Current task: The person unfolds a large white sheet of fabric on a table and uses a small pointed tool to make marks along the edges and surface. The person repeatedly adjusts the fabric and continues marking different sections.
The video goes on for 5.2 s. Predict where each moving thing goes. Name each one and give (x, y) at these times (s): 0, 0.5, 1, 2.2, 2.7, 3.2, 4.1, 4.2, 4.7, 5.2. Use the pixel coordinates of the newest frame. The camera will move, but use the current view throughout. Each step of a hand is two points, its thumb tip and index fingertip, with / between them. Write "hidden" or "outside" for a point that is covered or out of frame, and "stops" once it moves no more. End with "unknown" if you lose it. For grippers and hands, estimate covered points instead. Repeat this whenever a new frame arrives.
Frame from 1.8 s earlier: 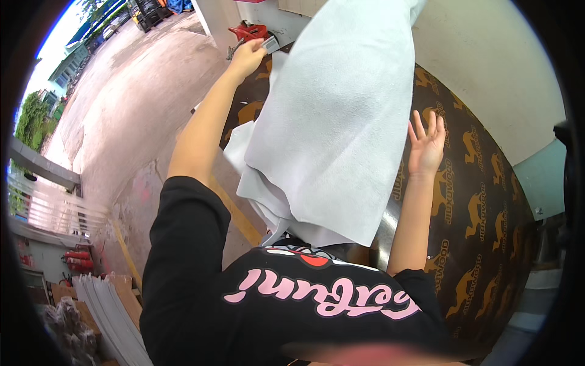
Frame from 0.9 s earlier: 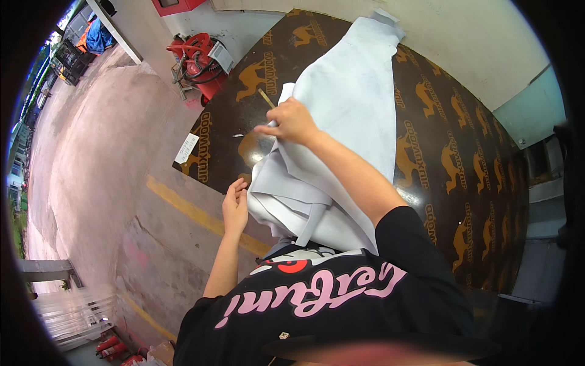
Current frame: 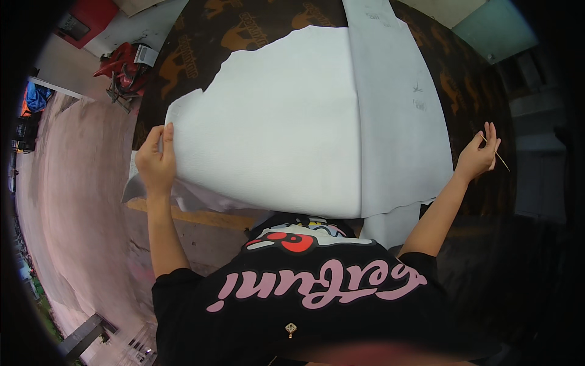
large white leather sheet: (315, 128) (249, 136) (263, 133) (246, 126) (288, 127) (285, 119) (317, 113) (307, 116) (248, 133) (318, 135)
thin gold marking pen: (497, 155) (311, 81) (486, 89) (386, 115) (485, 149) (414, 136) (456, 142) (455, 140) (475, 146) (494, 154)
left hand: (169, 127)/(169, 133) (107, 179)/(110, 184) (110, 180)/(113, 185) (95, 135)/(82, 135) (155, 141)/(137, 140) (139, 131)/(129, 139) (135, 192)/(143, 191) (131, 188)/(137, 187) (117, 198)/(122, 202) (179, 132)/(170, 130)
right hand: (478, 128)/(488, 122) (288, 115)/(309, 81) (450, 83)/(458, 73) (354, 124)/(362, 121) (463, 138)/(463, 140) (391, 139)/(405, 129) (434, 138)/(448, 137) (438, 137)/(449, 138) (406, 147)/(419, 148) (481, 143)/(481, 149)

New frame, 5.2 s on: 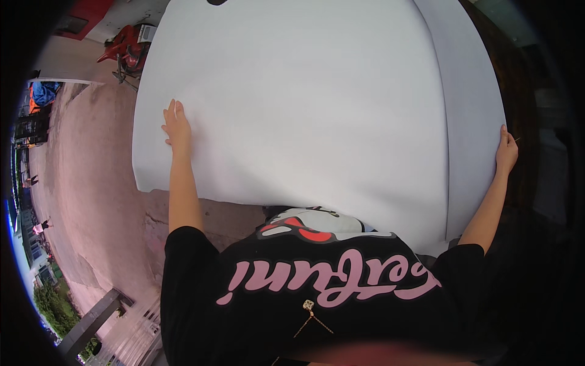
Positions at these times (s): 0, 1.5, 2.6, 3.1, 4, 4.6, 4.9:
large white leather sheet: (315, 101) (420, 98) (420, 98) (420, 98) (414, 121) (398, 114) (423, 114)
thin gold marking pen: (516, 140) (455, 109) (457, 118) (507, 161) (496, 157) (488, 154) (513, 159)
right hand: (503, 126)/(503, 133) (465, 118)/(452, 110) (464, 120)/(456, 118) (492, 153)/(502, 154) (508, 172)/(514, 174) (476, 155)/(481, 154) (505, 158)/(508, 158)

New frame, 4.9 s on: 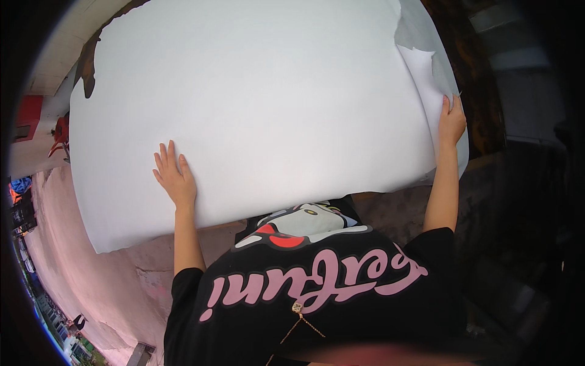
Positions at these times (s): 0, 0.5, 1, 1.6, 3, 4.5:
large white leather sheet: (274, 101) (347, 92) (353, 87) (330, 92) (347, 111) (347, 111)
thin gold marking pen: (458, 95) (476, 110) (487, 119) (486, 141) (424, 148) (435, 134)
left hand: (181, 158)/(171, 143) (238, 165)/(216, 159) (230, 215)/(241, 199) (260, 197)/(258, 188) (206, 163)/(186, 160) (202, 141)/(177, 162)
right hand: (446, 97)/(451, 96) (512, 105)/(514, 107) (475, 112)/(488, 113) (478, 128)/(489, 135) (431, 157)/(424, 146) (435, 138)/(435, 137)

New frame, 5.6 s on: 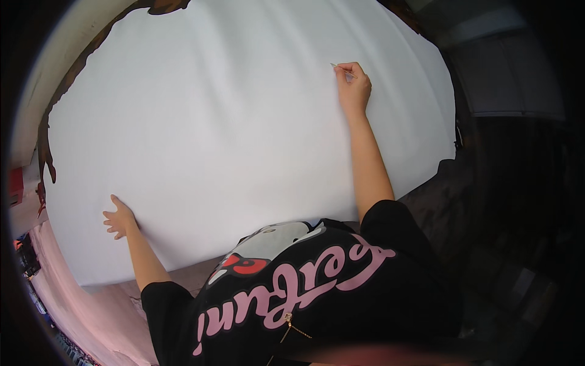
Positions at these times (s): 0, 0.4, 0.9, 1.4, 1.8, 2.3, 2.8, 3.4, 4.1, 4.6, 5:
thin gold marking pen: (342, 70) (362, 50) (367, 37) (327, 23) (248, 68) (235, 67) (294, 125) (353, 110) (340, 113) (354, 172) (352, 191)
right hand: (338, 69)/(340, 71) (363, 50)/(361, 51) (362, 36)/(364, 38) (321, 23)/(324, 23) (246, 64)/(240, 64) (230, 71)/(231, 73) (288, 124)/(284, 123) (351, 111)/(350, 110) (340, 111)/(338, 110) (346, 168)/(346, 168) (345, 186)/(343, 183)

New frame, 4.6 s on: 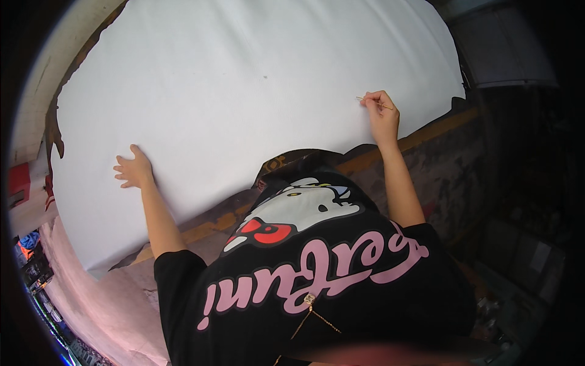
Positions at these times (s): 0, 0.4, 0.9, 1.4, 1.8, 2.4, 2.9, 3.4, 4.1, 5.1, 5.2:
thin gold marking pen: (375, 103) (375, 120) (413, 106) (431, 77) (436, 71) (415, 80) (384, 19) (409, 23) outside outside outside
left hand: (133, 146)/(117, 158) (132, 145)/(117, 158) (168, 122)/(147, 131) (191, 99)/(164, 110) (191, 100)/(165, 112) (191, 105)/(166, 116) (219, 94)/(193, 104) unknown
right hand: (367, 99)/(366, 100) (368, 115)/(365, 113) (409, 101)/(406, 99) (426, 74)/(427, 75) (432, 68)/(431, 68) (414, 77)/(411, 73) (384, 16)/(377, 20) (405, 18)/(397, 23) outside outside outside

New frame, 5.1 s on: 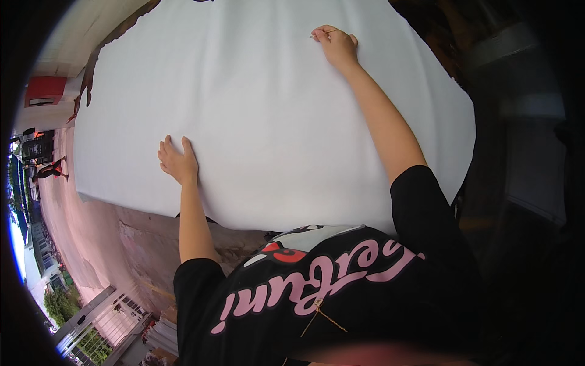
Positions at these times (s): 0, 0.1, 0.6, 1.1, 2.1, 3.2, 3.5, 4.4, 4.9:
thin gold marking pen: (324, 33) (336, 32) (394, 20) (400, 21) (391, 18) (480, 140) (455, 109) (451, 100) (430, 92)
right hand: (320, 31)/(317, 36) (332, 30)/(328, 35) (390, 17)/(385, 20) (395, 17)/(390, 21) (387, 17)/(385, 21) (479, 132)/(475, 129) (455, 103)/(449, 103) (447, 94)/(445, 95) (426, 86)/(422, 90)

